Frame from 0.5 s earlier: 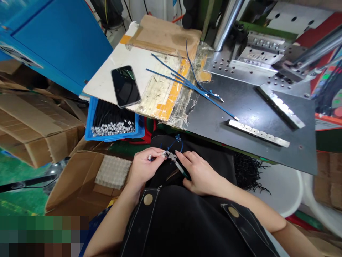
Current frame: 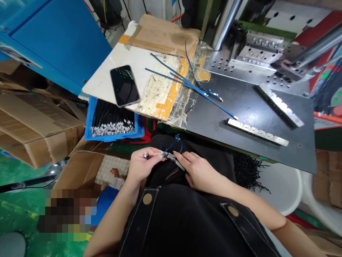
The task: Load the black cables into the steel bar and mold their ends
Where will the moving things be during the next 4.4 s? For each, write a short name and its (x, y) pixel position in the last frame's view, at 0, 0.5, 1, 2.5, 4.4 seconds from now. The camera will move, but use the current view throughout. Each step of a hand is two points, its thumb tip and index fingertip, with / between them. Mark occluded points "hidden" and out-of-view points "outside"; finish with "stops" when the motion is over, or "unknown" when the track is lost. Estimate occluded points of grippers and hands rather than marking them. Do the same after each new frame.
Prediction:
green-handled cutting pliers: (177, 162) (179, 162) (179, 159) (177, 157) (180, 154)
thin blue cable with metal connectors: (161, 153) (160, 150) (161, 149) (162, 147) (165, 143)
left hand: (163, 155)/(160, 159) (159, 146)/(160, 148) (162, 147)/(164, 150) (163, 140)/(164, 144) (159, 139)/(165, 140)
right hand: (188, 172)/(174, 153) (188, 172)/(175, 150) (187, 169)/(174, 148) (183, 170)/(170, 152) (186, 164)/(177, 143)

